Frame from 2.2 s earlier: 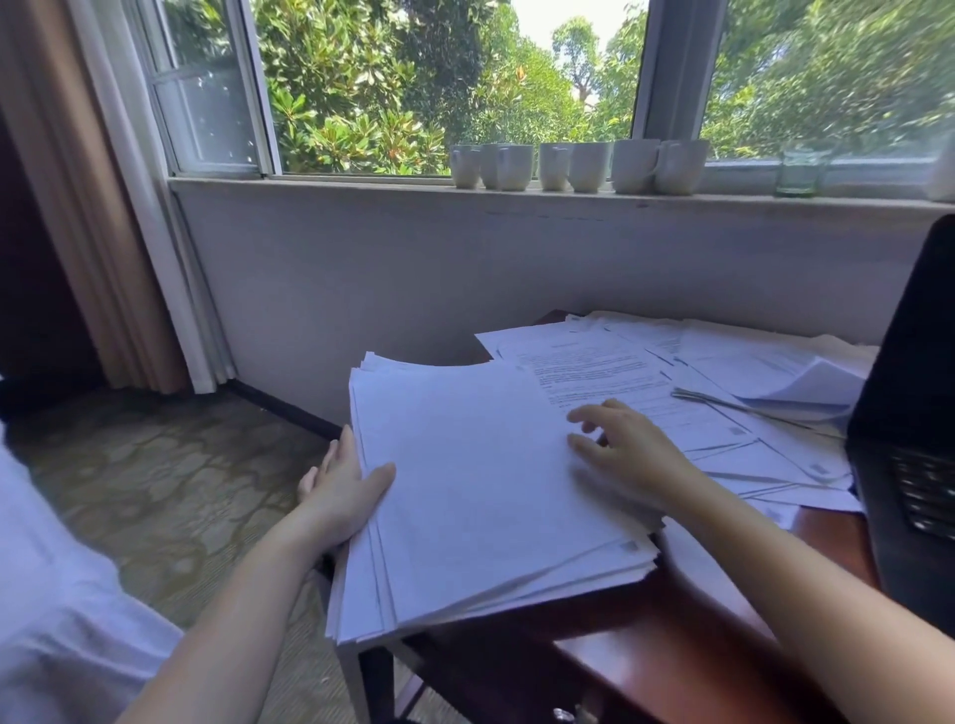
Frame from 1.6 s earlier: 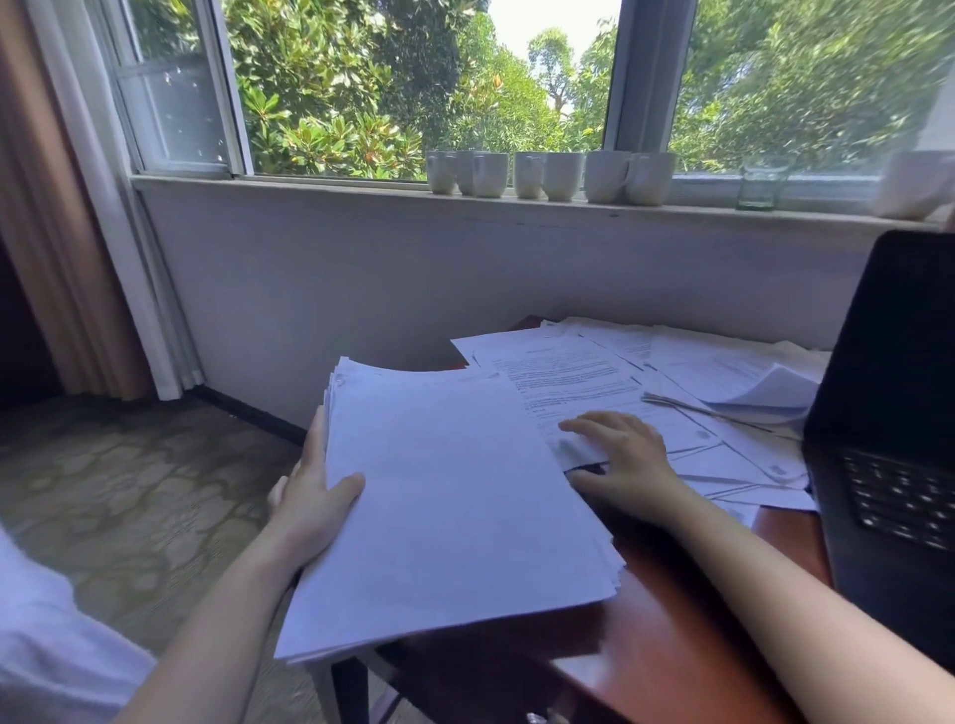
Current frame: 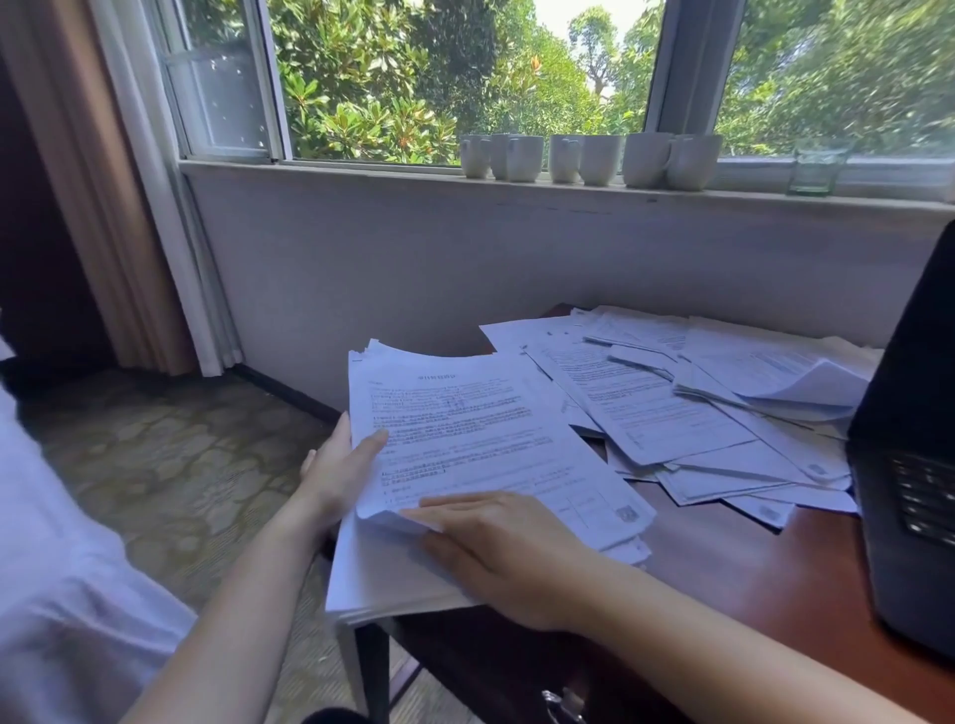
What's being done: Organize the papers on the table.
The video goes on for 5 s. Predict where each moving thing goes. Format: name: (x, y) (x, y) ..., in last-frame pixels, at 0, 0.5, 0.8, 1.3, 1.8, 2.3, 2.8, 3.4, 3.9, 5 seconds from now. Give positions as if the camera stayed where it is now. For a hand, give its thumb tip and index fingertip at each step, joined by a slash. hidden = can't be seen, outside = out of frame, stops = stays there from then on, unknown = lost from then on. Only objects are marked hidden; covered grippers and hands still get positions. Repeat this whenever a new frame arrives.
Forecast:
printed form sheet: (485, 445) (465, 463) (467, 468) (470, 468) hidden hidden hidden hidden hidden hidden
printed form sheet: (634, 400) (634, 400) (616, 392) (590, 357) (484, 436) (466, 472) (474, 471) (471, 478) (474, 514) (433, 546)
creased blank sheet: hidden hidden hidden hidden (659, 476) (643, 453) (643, 464) (655, 309) (453, 414) (524, 432)
left hand: (384, 427)/(370, 409) (389, 450)/(382, 413) (387, 449)/(383, 413) (385, 447)/(380, 409) (362, 410)/(377, 402) (383, 447)/(377, 413) (383, 439)/(373, 402) (376, 440)/(376, 407) (353, 384)/(390, 420) (400, 435)/(377, 409)
right hand: (417, 526)/(388, 509) (560, 421)/(550, 404) (623, 439)/(639, 447) (605, 363)/(622, 408) (415, 485)/(433, 509) (477, 454)/(466, 436) (684, 436)/(691, 447) (735, 303)/(715, 317) (543, 397)/(522, 398) (614, 400)/(592, 369)

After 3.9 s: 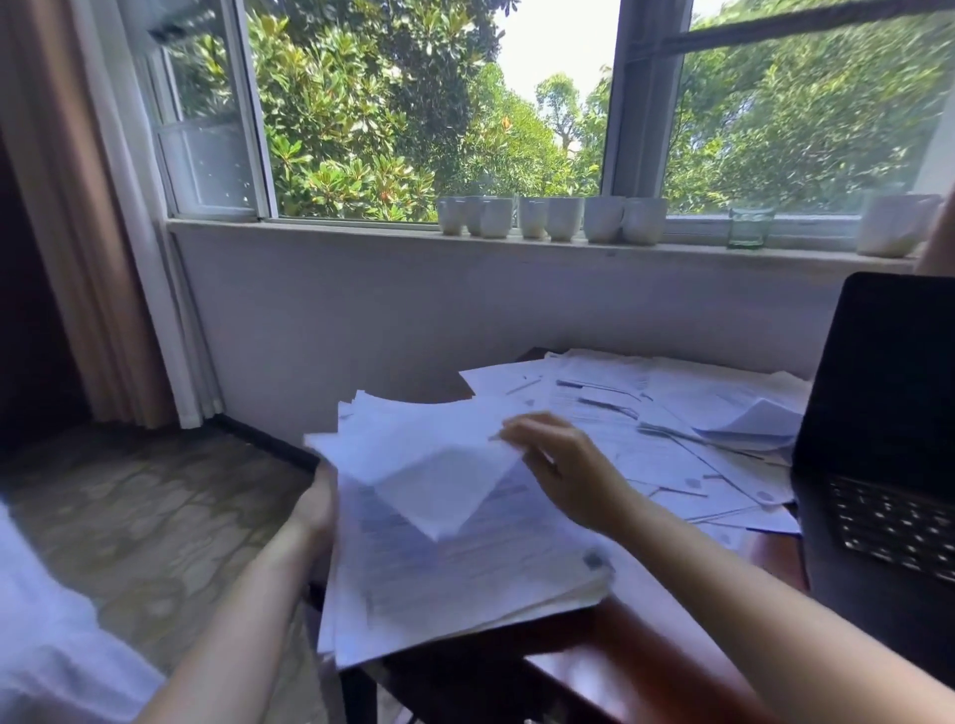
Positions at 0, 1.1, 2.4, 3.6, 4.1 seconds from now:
printed form sheet: (455, 552) (417, 584) hidden hidden hidden
creased blank sheet: (433, 460) (499, 473) (458, 518) hidden hidden
printed form sheet: hidden hidden (595, 424) (448, 525) (455, 523)
left hand: (340, 435)/(375, 467) (385, 481)/(363, 456) (376, 491)/(357, 447) (372, 494)/(370, 468) (372, 494)/(370, 470)
right hand: (514, 440)/(496, 441) (582, 439)/(562, 411) (559, 454)/(580, 465) (468, 491)/(470, 499) (603, 456)/(608, 466)

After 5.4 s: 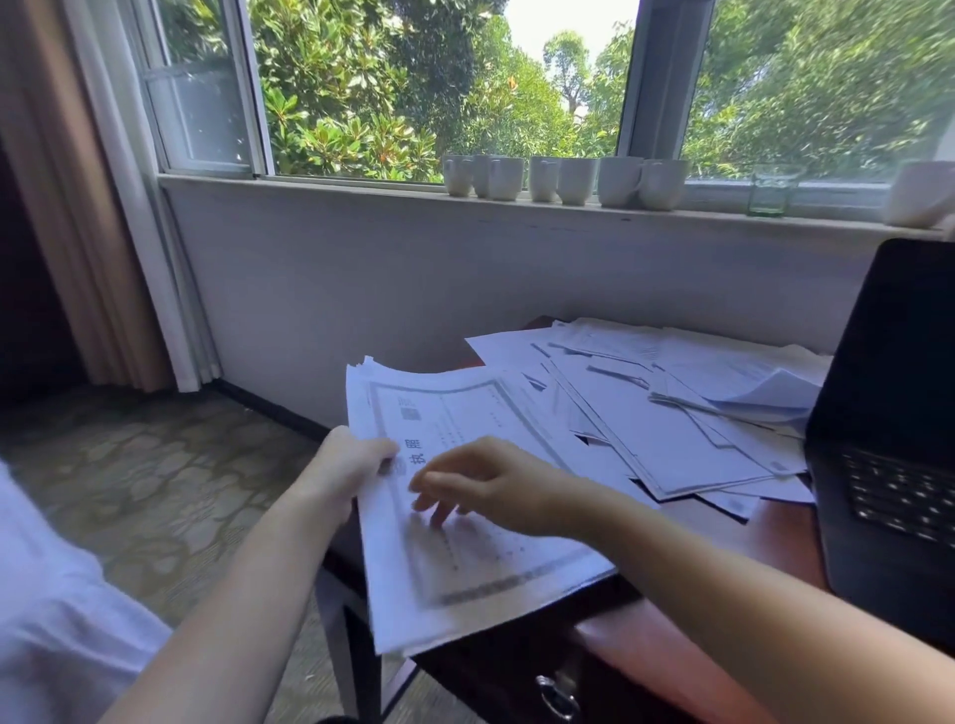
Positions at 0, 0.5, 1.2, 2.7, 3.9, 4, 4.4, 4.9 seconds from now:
thick stack of papers: (475, 508) (493, 491) (496, 333) (509, 345) (472, 452) (467, 467) (477, 474) (475, 475)
bordered certificate sheet: (475, 500) (500, 490) (501, 331) (516, 328) (476, 432) (470, 444) (482, 450) (483, 448)
left hand: (390, 456)/(406, 454) (432, 427)/(406, 394) (419, 209)/(383, 187) (353, 108)/(355, 147) (414, 392)/(408, 397) (413, 408)/(400, 418) (423, 422)/(365, 385) (430, 417)/(386, 390)
right hand: (424, 483)/(422, 505) (528, 453)/(550, 400) (580, 211)/(596, 169) (570, 233)/(601, 185) (534, 377)/(533, 367) (556, 393)/(552, 381) (652, 381)/(662, 367) (673, 386)/(701, 383)

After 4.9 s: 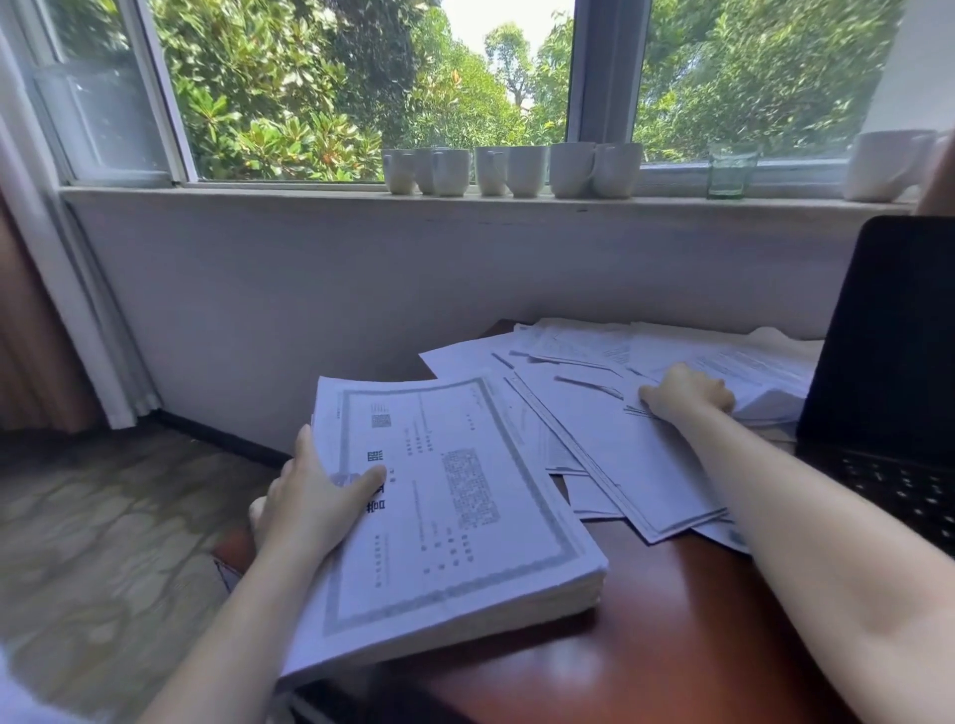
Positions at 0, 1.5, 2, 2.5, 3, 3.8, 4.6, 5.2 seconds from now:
thick stack of papers: (437, 519) (438, 519) (437, 520) (417, 548) (436, 562) (436, 562) (436, 562) (439, 524)
bordered certificate sheet: (437, 505) (435, 509) (438, 510) (393, 560) (367, 603) (367, 603) hidden hidden
small bunch of sheets with folded corner: (731, 385) (590, 414) (583, 412) (452, 437) (457, 458) (451, 463) (437, 471) (431, 504)
left hand: (376, 460)/(322, 430) (371, 467)/(327, 443) (374, 461)/(327, 443) (327, 407)/(348, 433) (342, 461)/(336, 466) (314, 432)/(330, 456) (339, 459)/(304, 444) (342, 468)/(315, 458)
right hand: (650, 391)/(678, 385) (580, 455)/(587, 435) (515, 449)/(539, 458) (426, 480)/(465, 508) (551, 421)/(583, 396) (522, 405)/(526, 418) (520, 404)/(530, 423) (580, 414)/(591, 388)

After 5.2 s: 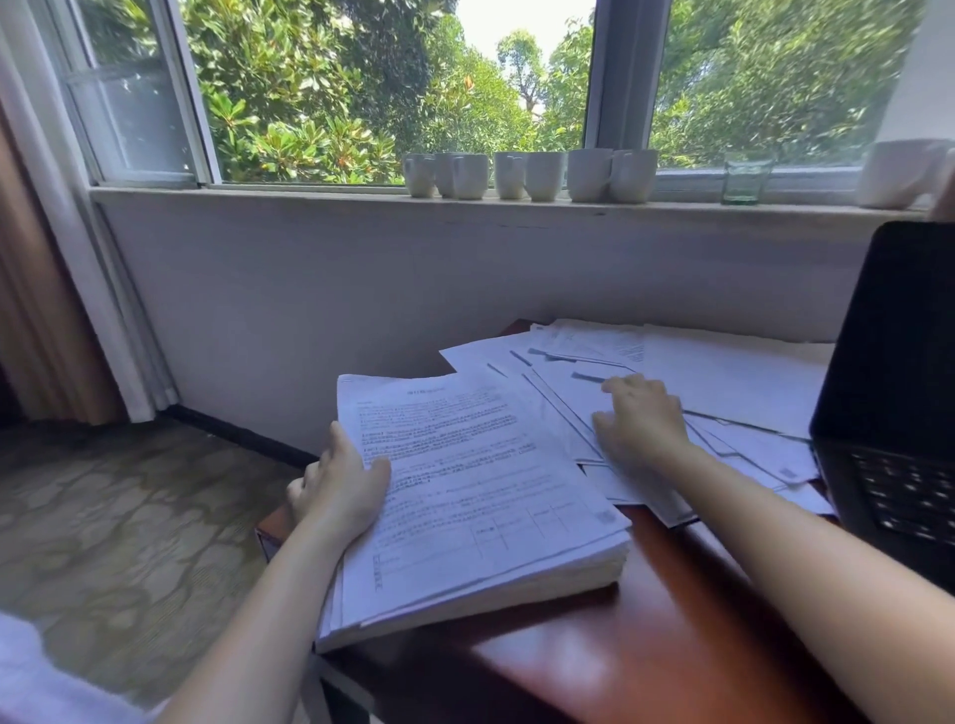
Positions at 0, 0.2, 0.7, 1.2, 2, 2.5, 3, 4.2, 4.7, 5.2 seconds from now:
small bunch of sheets with folded corner: (463, 485) (461, 486) (464, 485) (457, 492) (455, 495) (450, 513) hidden hidden hidden hidden
blank white sheet: (731, 381) (731, 381) (724, 377) (607, 397) (606, 399) (544, 384) (466, 486) (462, 486) (467, 531) hidden
printed document with yellow tab: hidden hidden hidden hidden hidden hidden (657, 428) (590, 326) (517, 376) (472, 483)
left hand: (372, 454)/(347, 445) (375, 450)/(350, 443) (376, 447)/(354, 436) (374, 448)/(355, 438) (374, 448)/(354, 440) (370, 424)/(356, 435) (380, 461)/(361, 449) (379, 452)/(357, 444) (377, 451)/(359, 449) (386, 435)/(369, 441)
right hand: (598, 408)/(608, 385) (647, 403)/(672, 393) (671, 370)/(678, 393) (589, 389)/(592, 429) (682, 425)/(667, 427) (629, 395)/(609, 388) (565, 444)/(554, 449) (635, 290)/(658, 326) (611, 353)/(599, 339) (578, 466)/(585, 464)

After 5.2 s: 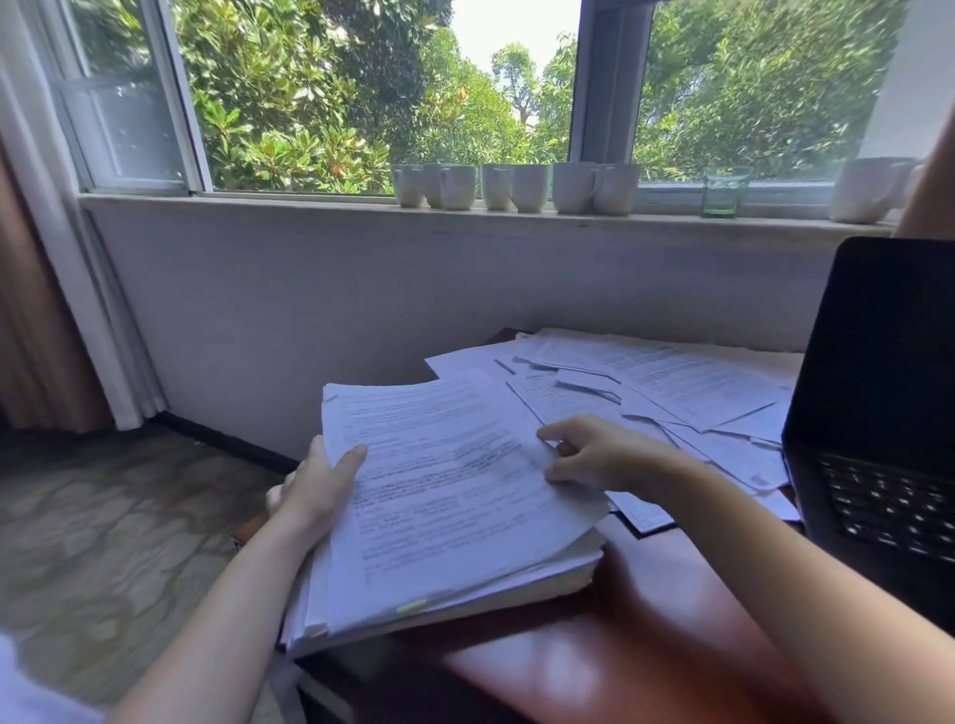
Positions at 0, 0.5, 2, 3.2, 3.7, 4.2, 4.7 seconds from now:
table sheet with red stamp: (582, 411) (587, 423) (438, 485) (446, 481) (415, 538) hidden hidden
printed form sheet: (679, 382) (679, 382) (679, 382) (617, 372) (425, 469) (431, 493) (428, 498)
left hand: (365, 442)/(350, 449) (358, 461)/(337, 452) (360, 477)/(346, 448) (361, 458)/(347, 451) (361, 474)/(348, 458) (355, 441)/(348, 445) (361, 476)/(346, 454)
right hand: (553, 473)/(559, 471) (593, 468)/(602, 460) (487, 429)/(477, 435) (619, 385)/(594, 372) (436, 444)/(413, 441) (534, 454)/(536, 429) (593, 452)/(602, 417)

